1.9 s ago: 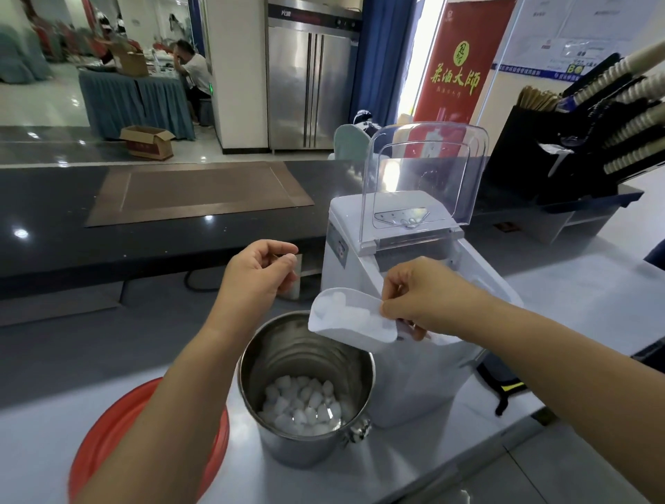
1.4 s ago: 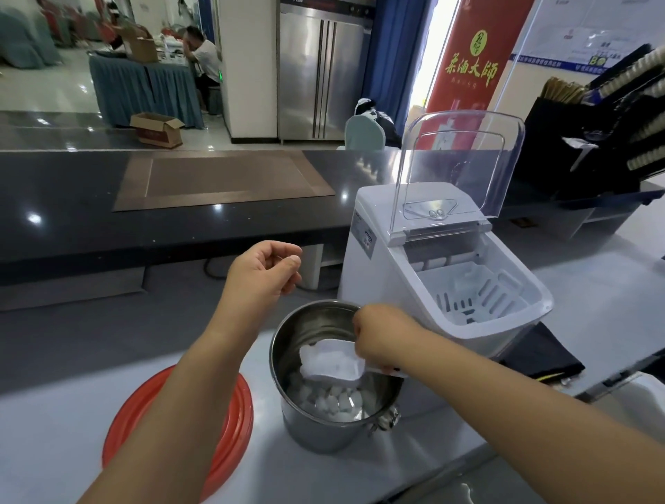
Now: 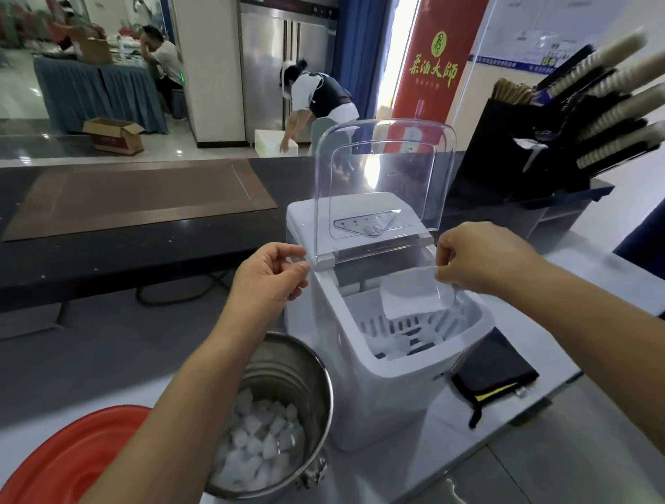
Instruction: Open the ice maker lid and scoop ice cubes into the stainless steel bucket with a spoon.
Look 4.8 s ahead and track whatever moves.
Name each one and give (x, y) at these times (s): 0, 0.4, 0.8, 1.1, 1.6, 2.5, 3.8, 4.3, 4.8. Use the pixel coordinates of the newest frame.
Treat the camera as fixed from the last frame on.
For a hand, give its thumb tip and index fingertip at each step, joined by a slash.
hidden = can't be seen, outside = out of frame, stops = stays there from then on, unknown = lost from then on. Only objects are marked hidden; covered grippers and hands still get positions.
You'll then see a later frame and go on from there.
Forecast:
white plastic ice scoop: (418, 292) (434, 301) (437, 320) (435, 321) (415, 336) (388, 350) (393, 305) (318, 341) (256, 411)
left hand: (306, 263)/(307, 253) (320, 260)/(320, 249) (317, 256)/(319, 248) (319, 254)/(322, 248) (319, 253)/(323, 248) (318, 253)/(321, 250) (289, 255)/(297, 249) (230, 264)/(244, 260) (170, 282)/(184, 278)
right hand: (441, 271)/(442, 273) (438, 272)/(433, 282) (448, 296)/(443, 303) (460, 298)/(447, 300) (423, 294)/(424, 302) (395, 324)/(393, 328) (419, 293)/(418, 293) (364, 323)/(356, 327) (286, 379)/(279, 381)

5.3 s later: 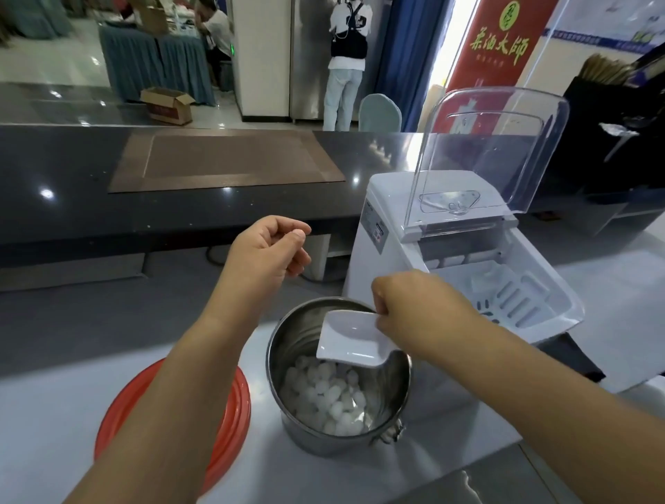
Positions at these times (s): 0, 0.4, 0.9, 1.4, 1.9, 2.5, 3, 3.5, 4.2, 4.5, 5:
white plastic ice scoop: (355, 339) (433, 274) (526, 281) (509, 296) (491, 305) (469, 317) (462, 318) (464, 313) (460, 311) (466, 282) (427, 290)
left hand: (296, 232)/(309, 230) (354, 229)/(363, 226) (407, 219)/(405, 215) (409, 219)/(413, 219) (408, 219)/(413, 219) (405, 220)/(413, 218) (405, 221)/(412, 220) (405, 219)/(413, 220) (407, 220)/(415, 219) (396, 225)/(405, 221) (333, 223)/(347, 223)
right hand: (388, 309)/(381, 308) (464, 257)/(469, 259) (546, 241)/(545, 244) (538, 267)/(510, 272) (514, 273)/(507, 276) (486, 284)/(478, 284) (473, 288)/(478, 291) (474, 283)/(486, 287) (471, 291)/(482, 289) (481, 265)/(490, 264) (453, 276)/(462, 274)

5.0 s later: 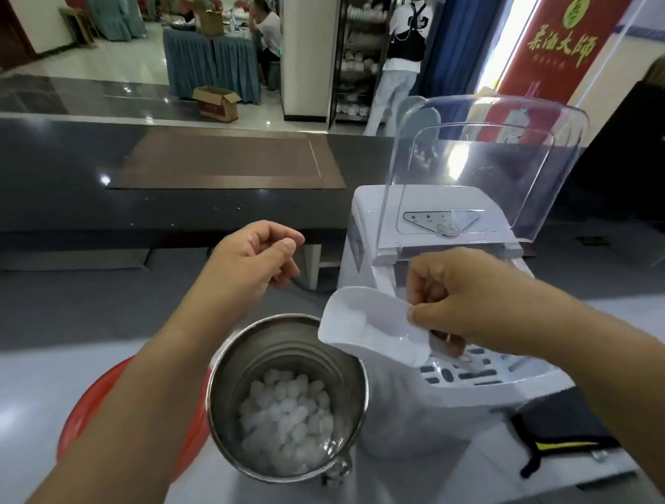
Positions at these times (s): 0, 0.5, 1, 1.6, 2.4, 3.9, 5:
white plastic ice scoop: (377, 326) (281, 391) (281, 378) (410, 299) (496, 347) (433, 350) (428, 365)
left hand: (288, 240)/(303, 240) (234, 253)/(249, 254) (233, 254)/(246, 256) (331, 252)/(341, 247) (393, 249)/(400, 239) stops
right hand: (411, 314)/(418, 314) (321, 363)/(310, 368) (311, 346)/(309, 344) (436, 285)/(443, 283) (517, 318)/(490, 317) (455, 329)/(465, 330) (458, 323)/(451, 331)

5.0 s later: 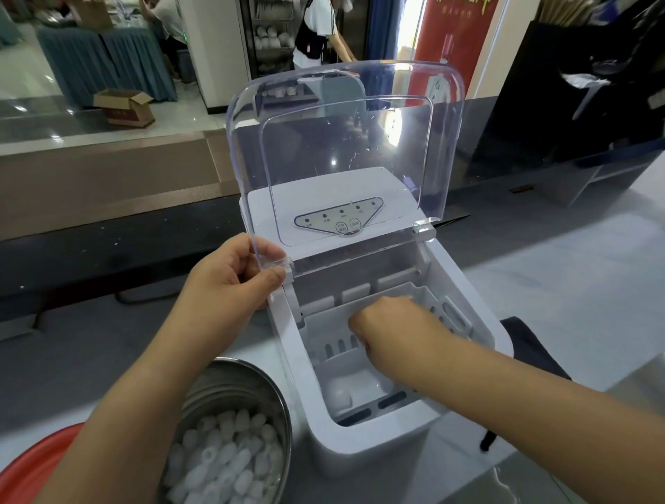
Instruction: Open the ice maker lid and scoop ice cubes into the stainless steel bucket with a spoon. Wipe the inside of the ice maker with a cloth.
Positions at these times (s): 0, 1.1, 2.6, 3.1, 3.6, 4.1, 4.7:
white plastic ice scoop: (355, 381) (351, 339) hidden (250, 453) (257, 454) (257, 454) hidden
left hand: (285, 265)/(289, 255) (248, 284)/(254, 267) outside outside (78, 389)/(79, 395) (365, 388)/(374, 409) (586, 409)/(599, 414)
right hand: (380, 326)/(372, 340) (373, 321)/(377, 330) (212, 418)/(216, 404) (200, 419)/(204, 408) (187, 426)/(161, 425) (421, 393)/(403, 399) (599, 373)/(597, 374)

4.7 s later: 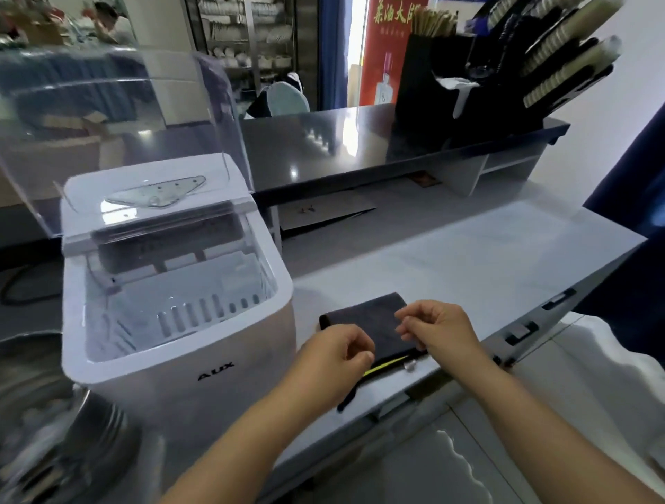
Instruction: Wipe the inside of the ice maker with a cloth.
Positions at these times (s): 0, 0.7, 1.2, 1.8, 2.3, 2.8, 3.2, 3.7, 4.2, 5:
yellow and dark gray cloth: (373, 328) (377, 330) (389, 317) (455, 295) (476, 294) (411, 271) (374, 249) (332, 239) (276, 203) (189, 144)
left hand: (371, 347)/(379, 349) (358, 332)/(360, 342) (407, 238)/(412, 244) (399, 190)/(405, 191) (488, 290)/(485, 296) (392, 222)/(388, 224) (361, 181)/(356, 190) (322, 154)/(340, 162) outside outside/(34, 74)
right hand: (407, 321)/(397, 320) (430, 343)/(420, 340) (402, 314)/(412, 288) (495, 211)/(490, 226) (523, 174)/(527, 159) (501, 187)/(492, 181) (431, 233)/(443, 240) (311, 224)/(340, 178) (261, 157)/(269, 154) (112, 89)/(144, 82)

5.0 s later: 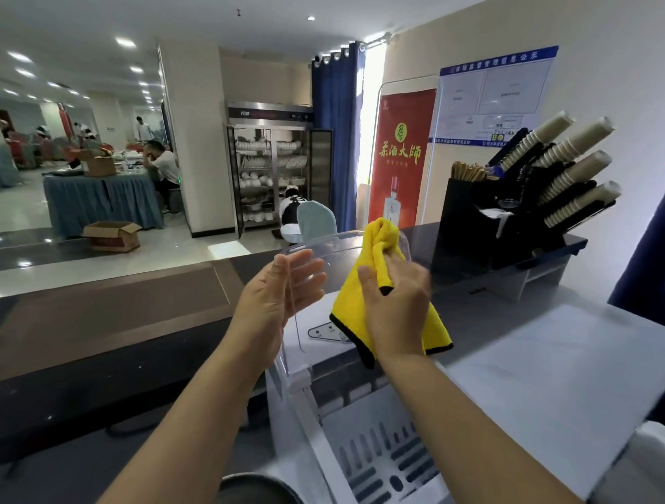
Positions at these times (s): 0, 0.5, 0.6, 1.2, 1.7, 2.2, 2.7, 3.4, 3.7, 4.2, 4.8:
yellow and dark gray cloth: (387, 293) (367, 301) (362, 303) (366, 331) (395, 280) (355, 308) (424, 287) (369, 319) (374, 339) (443, 334) (440, 354)
left hand: (292, 251)/(312, 256) (278, 254)/(313, 256) (271, 248)/(313, 254) (270, 256)/(312, 259) (271, 255)/(312, 258) (272, 255)/(305, 261) (268, 255)/(311, 260) (271, 257)/(311, 259) (269, 257)/(312, 260) (276, 277)/(311, 276) (279, 306)/(312, 304)
right hand: (363, 263)/(374, 255) (313, 289)/(345, 247) (306, 297)/(328, 254) (341, 359)/(303, 332) (386, 305)/(385, 260) (309, 322)/(292, 277) (405, 303)/(390, 253) (334, 335)/(308, 304) (345, 368)/(311, 352) (424, 363)/(389, 347) (417, 381)/(393, 368)

